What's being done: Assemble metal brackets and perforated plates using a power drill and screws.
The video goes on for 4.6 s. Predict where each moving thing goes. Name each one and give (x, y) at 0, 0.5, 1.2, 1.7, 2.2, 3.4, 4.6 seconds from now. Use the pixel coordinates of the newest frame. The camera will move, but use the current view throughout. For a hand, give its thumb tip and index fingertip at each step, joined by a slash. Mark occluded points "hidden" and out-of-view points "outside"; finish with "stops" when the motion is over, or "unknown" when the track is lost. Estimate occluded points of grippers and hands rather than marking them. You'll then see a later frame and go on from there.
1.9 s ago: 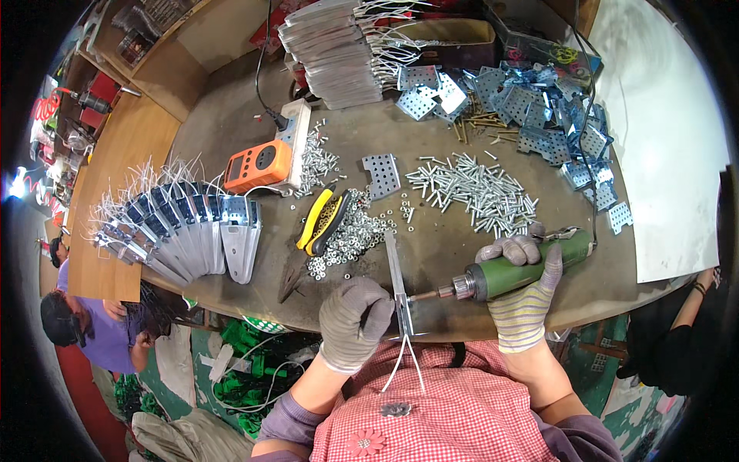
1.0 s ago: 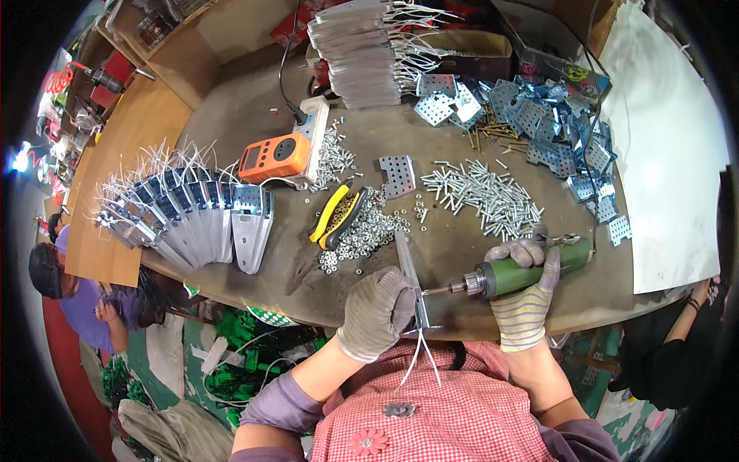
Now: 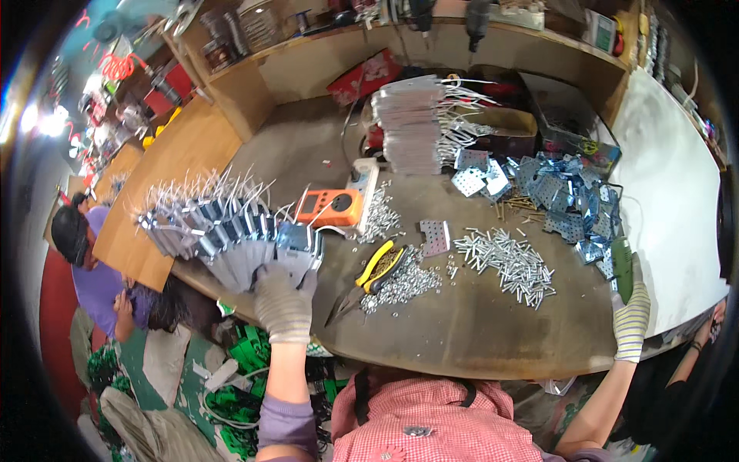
green electric screwdriver: (622, 268) (607, 283) (612, 299) stops
tapered metal bracket with white wires: hidden (413, 93) (447, 326) (436, 347) (421, 345) (414, 338) (427, 336)
perforated metal plate: hidden hidden (535, 229) (437, 319) (422, 316) (415, 311) (430, 307)
silver screws: hidden hidden hidden hidden (459, 241) (461, 319) (452, 307)
left hand: (309, 270)/(283, 268) (418, 106)/(419, 76) (454, 328)/(463, 301) (423, 329)/(450, 319) (409, 327)/(438, 320) (412, 323)/(426, 315) (416, 311)/(447, 320)
right hand: (618, 294)/(637, 256) (603, 312)/(621, 276) (546, 231)/(549, 222) (478, 262)/(472, 255) (467, 257)/(466, 254) (460, 326)/(464, 290) (459, 315)/(464, 280)

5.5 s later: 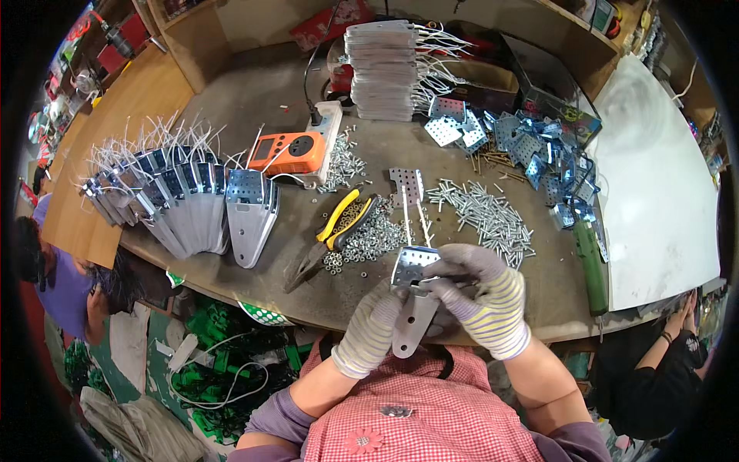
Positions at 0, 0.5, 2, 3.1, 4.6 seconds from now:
green electric screwdriver: (591, 268) (591, 268) (591, 268) (588, 260) (523, 280)
tapered metal bracket with white wires: (413, 306) (429, 310) (438, 297) (427, 305) (421, 309)
perforated metal plate: (416, 268) (434, 264) hidden (429, 282) (424, 283)
perforated metal plate: hidden hidden (432, 266) (421, 284) (415, 284)
left hand: (407, 290)/(427, 278) (412, 294)/(431, 277) (408, 258)/(420, 244) (425, 306)/(416, 263) (333, 285)/(336, 268)
right hand: (439, 286)/(446, 250) (423, 309)/(412, 279) (455, 328)/(431, 259) (584, 283)/(606, 254) (551, 264)/(540, 240)

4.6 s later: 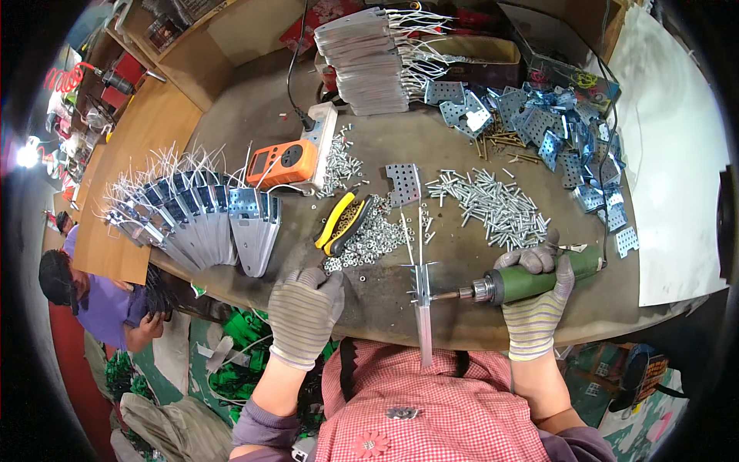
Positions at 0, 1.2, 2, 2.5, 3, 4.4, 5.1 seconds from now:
yellow-handled pliers: (339, 229) (339, 229) (339, 229) (344, 219) (355, 279) (424, 307) (418, 311)
left hand: (336, 289)/(337, 273) (411, 307)/(405, 297) (421, 299)/(414, 299) (345, 232)/(329, 218) (387, 276)/(374, 192) (430, 305)/(413, 217) (425, 288)/(439, 230)
right hand: (568, 260)/(555, 231) (567, 259)/(557, 243) (565, 257)/(553, 262) (568, 256)/(549, 226) (566, 257)/(549, 228) (576, 261)/(558, 235) (576, 261)/(560, 235)

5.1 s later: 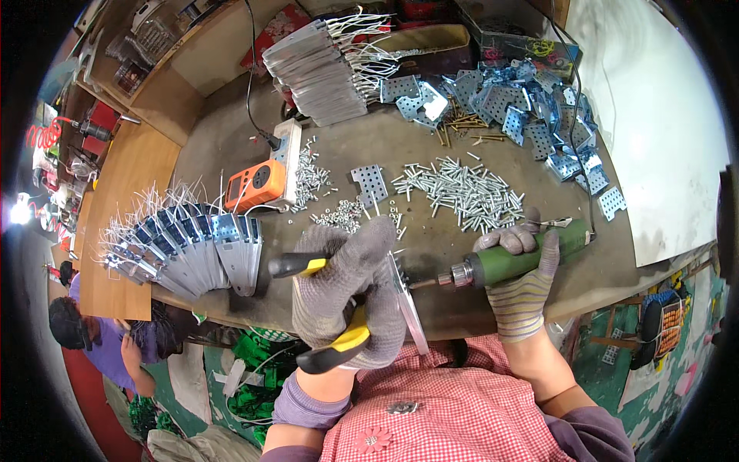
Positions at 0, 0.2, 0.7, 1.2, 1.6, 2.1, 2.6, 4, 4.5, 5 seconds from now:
yellow-handled pliers: (333, 303) (335, 300) (348, 322) (343, 331) (333, 327) (350, 318) (294, 203) (330, 231) stops
tapered metal bracket with white wires: (408, 304) (407, 303) (412, 318) (413, 314) (413, 297) (421, 307) (405, 304) (390, 292) (387, 293) (382, 293)
perforated metal plate: (402, 275) (401, 275) (403, 274) (406, 272) (407, 271) (403, 274) (400, 276) (403, 314) (398, 315) (394, 317)
perforated metal plate: hidden hidden hidden hidden (399, 274) (395, 276) (392, 278) (395, 316) (390, 316) (382, 319)
left hand: (387, 283)/(381, 225) (395, 282)/(383, 227) (408, 298)/(395, 266) (411, 300)/(366, 294) (395, 298)/(356, 292) (423, 282)/(386, 290) (330, 214)/(314, 188) (422, 335)/(392, 270) (414, 324)/(390, 272) (339, 287)/(341, 276)
right hand: (554, 233)/(534, 208) (555, 231)/(534, 208) (555, 230)/(533, 207) (556, 232)/(536, 210) (553, 231)/(532, 211) (543, 234)/(531, 220) (555, 227)/(527, 208) (552, 232)/(525, 212) (546, 232)/(519, 212) (549, 234)/(519, 208)

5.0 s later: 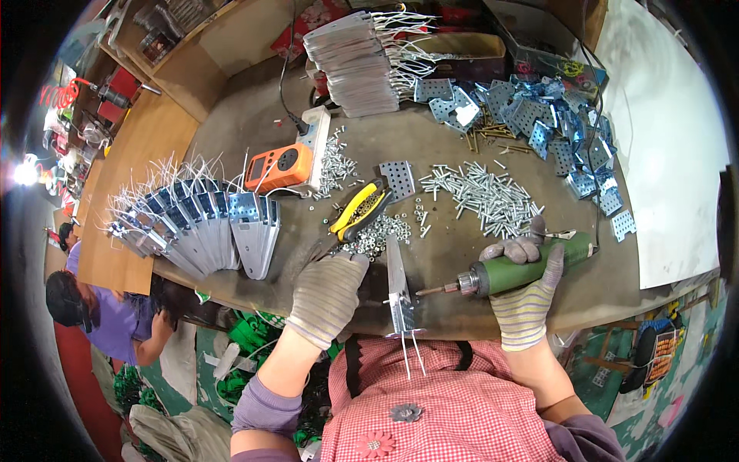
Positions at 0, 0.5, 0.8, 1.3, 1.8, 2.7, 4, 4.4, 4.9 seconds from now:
green electric screwdriver: (525, 267) (520, 269) (520, 266) (517, 267) (518, 265) (517, 265) (603, 206) (592, 228) (599, 244)
tapered metal bracket with white wires: (398, 289) (402, 290) (401, 289) (401, 288) (400, 288) (404, 291) (248, 226) (244, 237) (244, 237)
perforated metal plate: (396, 315) (403, 318) (404, 318) (404, 316) (402, 318) (409, 318) (246, 210) (243, 210) (240, 211)
left hand: (353, 279)/(356, 268) (390, 305)/(382, 298) (390, 303)/(383, 296) (394, 309)/(386, 296) (394, 305)/(384, 301) (404, 294)/(401, 295) (262, 239)/(234, 242) (288, 184)/(258, 163) (362, 39)/(348, 9)
right hand: (566, 246)/(539, 219) (563, 246)/(538, 227) (559, 245)/(538, 227) (559, 244)/(535, 230) (555, 241)/(530, 227) (549, 240)/(531, 232) (603, 231)/(625, 190) (594, 260)/(612, 216) (563, 196)/(570, 161)

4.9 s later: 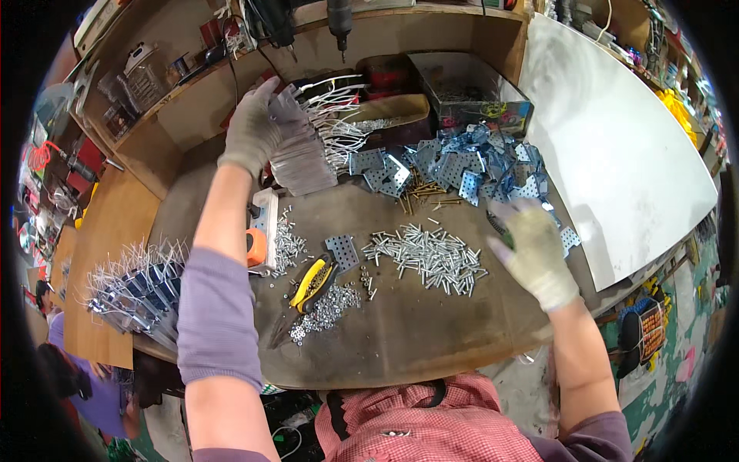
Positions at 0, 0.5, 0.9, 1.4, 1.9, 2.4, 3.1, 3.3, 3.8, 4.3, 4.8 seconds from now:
tapered metal bracket with white wires: (285, 110) (354, 337) (351, 360) (360, 374) (357, 370) (373, 372) (386, 381) (389, 382) (397, 339) (444, 329) (388, 361)
perforated metal plate: hidden (441, 191) (403, 343) (353, 346) (348, 344) (365, 350) (377, 345) (375, 351) (387, 315) (432, 297) hidden
perforated metal plate: hidden (441, 195) (406, 346) (406, 341) (406, 341) hidden hidden hidden hidden (373, 327) (375, 338)
silver screws: hidden hidden hidden hidden (394, 311) (379, 340) hidden hidden hidden hidden hidden
left hand: (309, 119)/(296, 89) (331, 323)/(360, 310) (347, 362)/(355, 334) (341, 360)/(376, 351) (344, 357)/(367, 344) (370, 363)/(371, 346) (374, 369)/(390, 353) (386, 372)/(394, 355) (414, 370)/(400, 320) (360, 325)/(350, 323) (364, 332)/(358, 314)
right hand: (503, 237)/(505, 205) (443, 185)/(439, 183) (420, 335)/(416, 328) (411, 275)/(403, 265) (402, 315)/(396, 300) (397, 355)/(386, 342) (381, 369)/(377, 354) (382, 370)/(377, 356) (399, 370)/(383, 336) (447, 345)/(441, 291) (391, 380)/(383, 319)

